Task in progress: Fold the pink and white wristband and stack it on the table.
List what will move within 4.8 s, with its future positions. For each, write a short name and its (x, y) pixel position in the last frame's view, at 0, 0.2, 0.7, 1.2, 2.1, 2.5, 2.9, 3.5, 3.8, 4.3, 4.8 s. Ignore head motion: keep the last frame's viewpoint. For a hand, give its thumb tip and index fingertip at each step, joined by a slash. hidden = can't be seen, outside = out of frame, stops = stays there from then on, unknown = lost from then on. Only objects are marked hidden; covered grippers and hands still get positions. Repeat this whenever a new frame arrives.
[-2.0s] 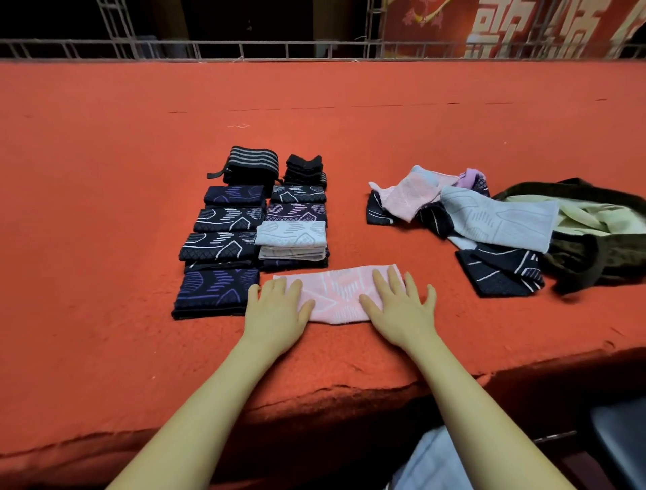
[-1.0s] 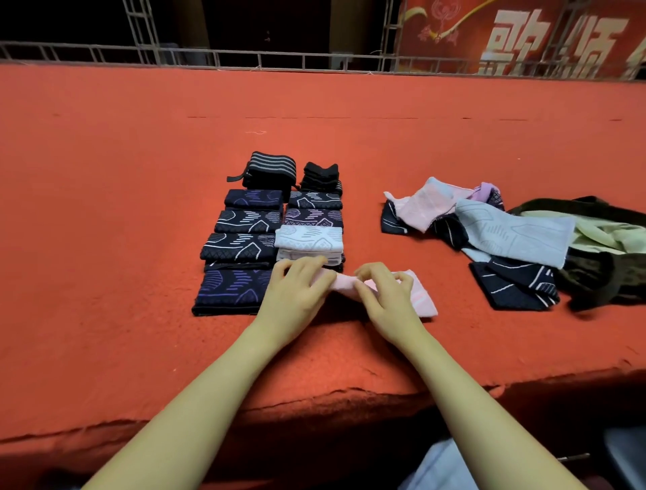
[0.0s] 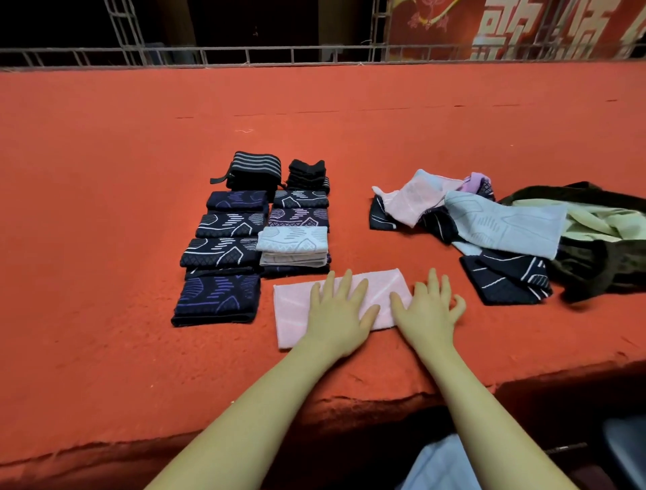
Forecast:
pink patterned wristband: (341, 306) (340, 307) (344, 306) (332, 307) (325, 309) (354, 293) (345, 300) (333, 300) (286, 270) (214, 273) (225, 289)
left hand: (378, 309)/(364, 277) (383, 307)/(372, 275) (359, 313)/(354, 283) (306, 322)/(279, 313) (290, 318)/(296, 280) (349, 276)/(344, 257) (353, 311)/(352, 279) (325, 275)/(333, 243) (251, 250)/(261, 226) (189, 274)/(190, 267) (204, 305)/(210, 288)
right hand: (395, 294)/(414, 288) (395, 290)/(412, 286) (395, 288)/(404, 274) (353, 285)/(357, 284) (332, 311)/(324, 282) (372, 276)/(362, 257) (374, 285)/(374, 285) (338, 291)/(343, 288) (277, 262)/(282, 256) (209, 268)/(210, 260) (222, 301)/(223, 286)

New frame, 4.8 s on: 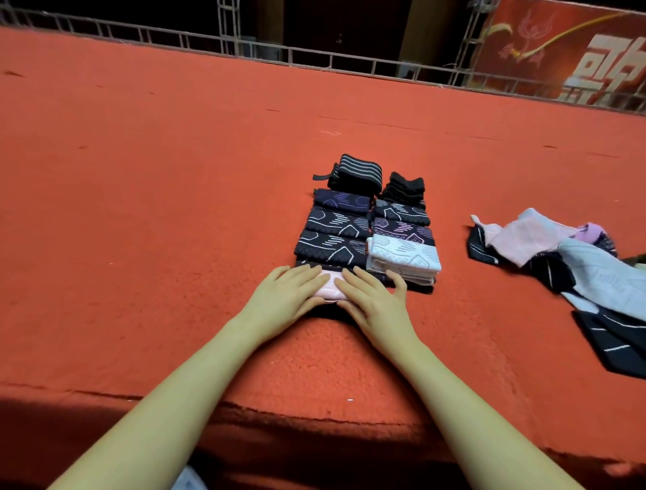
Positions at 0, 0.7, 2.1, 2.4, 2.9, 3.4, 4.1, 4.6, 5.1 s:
black wristband with white lines: (616, 343) (616, 343) (607, 348) (604, 345) (499, 336) (461, 323) (451, 318) (445, 322) (430, 319)
left hand: (320, 297)/(320, 282) (313, 296)/(316, 284) (577, 320)/(575, 303) (582, 313)/(570, 308) (492, 311)/(479, 311) (421, 307)/(410, 299) (453, 332)/(446, 322) (497, 339)/(494, 308) (438, 323)/(427, 298)
right hand: (340, 297)/(337, 283) (337, 301)/(326, 280) (596, 335)/(606, 329) (605, 326)/(606, 322) (526, 315)/(524, 303) (491, 312)/(491, 301) (518, 337)/(538, 344) (532, 330)/(538, 331) (455, 324)/(455, 315)

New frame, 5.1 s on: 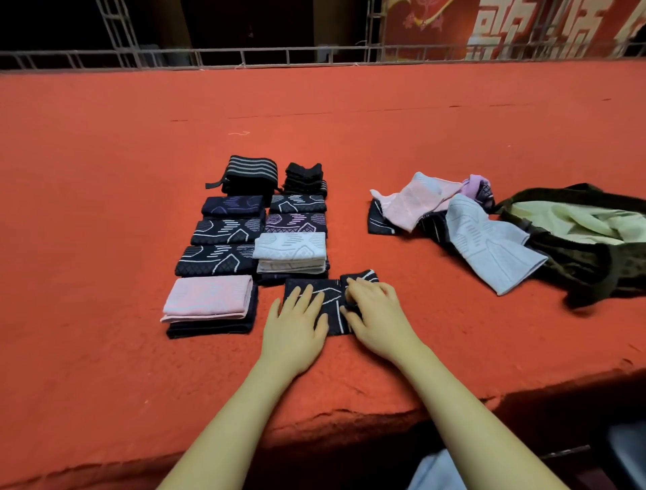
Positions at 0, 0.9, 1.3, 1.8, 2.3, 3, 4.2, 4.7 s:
black wristband with white lines: (333, 305) (328, 306) (336, 303) (359, 298) (360, 300) (365, 302) (211, 286) (206, 294)
left hand: (328, 311)/(321, 287) (302, 334)/(294, 294) (320, 287)/(306, 254) (356, 303)/(345, 267) (351, 298)/(362, 272) (359, 298)/(368, 272) (175, 302)/(180, 301) (185, 320)/(179, 316)
right hand: (344, 307)/(345, 298) (344, 315)/(338, 284) (346, 303)/(341, 276) (378, 287)/(370, 288) (371, 299)/(380, 308) (376, 298)/(386, 296) (207, 307)/(210, 280) (205, 315)/(204, 286)

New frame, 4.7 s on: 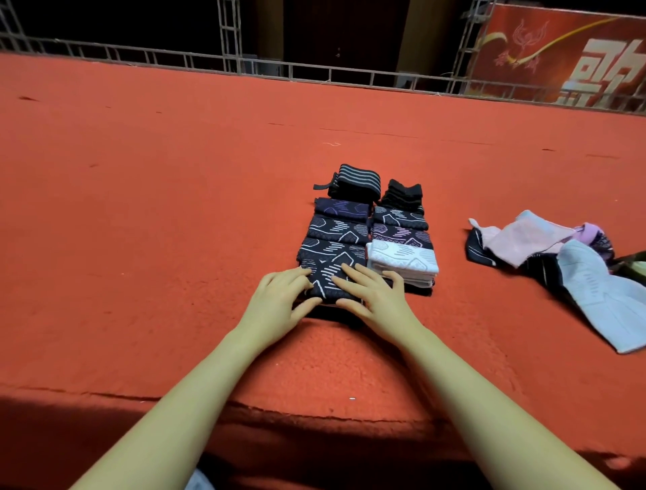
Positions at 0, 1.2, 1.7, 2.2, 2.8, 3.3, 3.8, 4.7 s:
light gray patterned wristband: (604, 295) (604, 295) (608, 288) (611, 280) (574, 288) (494, 326) (481, 328) (483, 328)
left hand: (317, 300)/(306, 296) (424, 294)/(421, 275) (549, 306)/(554, 288) (575, 289)/(573, 272) (556, 267)/(567, 259) (478, 322)/(462, 330) (428, 329)/(415, 315) (498, 333)/(482, 311)
right hand: (338, 300)/(329, 275) (472, 289)/(463, 277) (569, 308)/(592, 295) (598, 293)/(584, 295) (603, 274)/(586, 267) (530, 328)/(516, 345) (536, 344)/(561, 347) (540, 342)/(555, 348)

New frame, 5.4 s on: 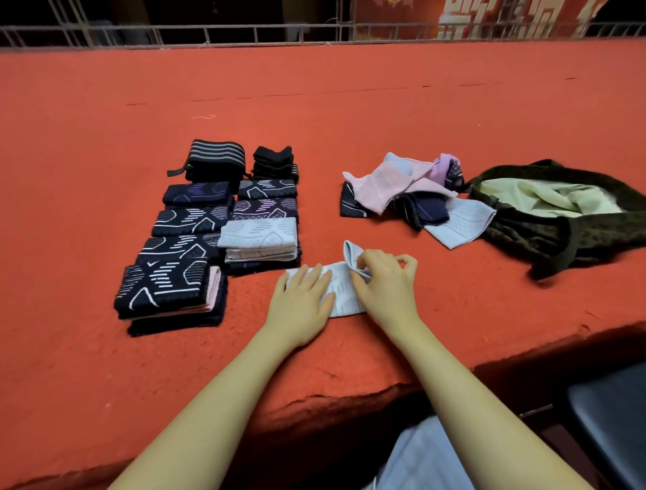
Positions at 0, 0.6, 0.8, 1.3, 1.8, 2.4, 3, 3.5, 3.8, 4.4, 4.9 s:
light gray patterned wristband: (340, 287) (325, 289) (328, 290) (341, 280) (355, 279) (352, 284) (278, 275) (259, 289) (263, 283) stops
left hand: (336, 292)/(331, 268) (302, 298)/(289, 292) (302, 297)/(305, 260) (336, 266)/(325, 234) (357, 286)/(354, 254) (343, 285)/(353, 261) (267, 277)/(268, 268) (230, 298)/(229, 299) (250, 303)/(235, 300) (260, 298)/(248, 293) (338, 256)/(333, 251)
right hand: (356, 273)/(359, 274) (346, 293)/(340, 281) (339, 292)/(336, 260) (356, 269)/(347, 261) (371, 275)/(375, 282) (363, 278)/(376, 276) (287, 272)/(284, 269) (273, 291)/(272, 283) (279, 296)/(279, 288) (280, 290)/(274, 272) (358, 252)/(353, 237)

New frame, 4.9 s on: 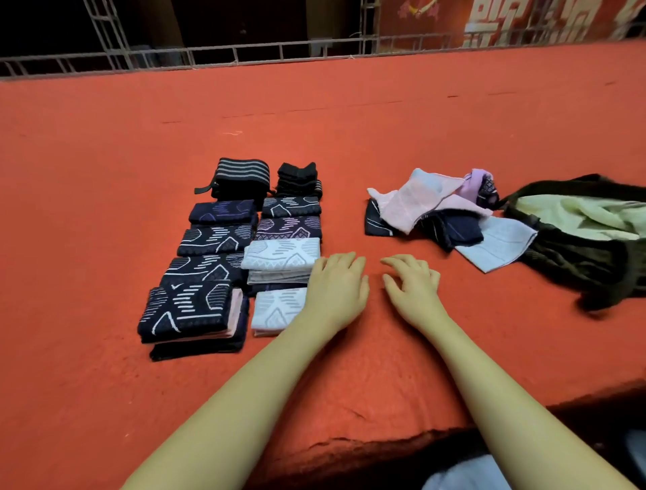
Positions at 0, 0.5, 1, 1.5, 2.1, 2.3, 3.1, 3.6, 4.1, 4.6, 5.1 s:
pink patterned wristband: (404, 205) (404, 205) (411, 210) (398, 256) (406, 267) (409, 276) (416, 292) (403, 288) (396, 288) (385, 289) (381, 288)
left hand: (365, 281)/(359, 274) (404, 245)/(397, 219) (409, 242)/(408, 242) (425, 284)/(417, 287) (403, 287)/(402, 288) (422, 297)/(409, 306) (363, 283)/(369, 269) (367, 300)/(365, 298) (421, 300)/(427, 272) (384, 292)/(369, 264) (355, 274)/(357, 254)
right hand: (385, 275)/(379, 258) (415, 244)/(414, 222) (421, 231)/(419, 235) (438, 274)/(432, 270) (454, 288)/(443, 286) (475, 279)/(465, 275) (467, 281)/(454, 270) (448, 287)/(472, 273) (454, 286)/(454, 282) (409, 293)/(409, 288) (403, 293)/(392, 297)

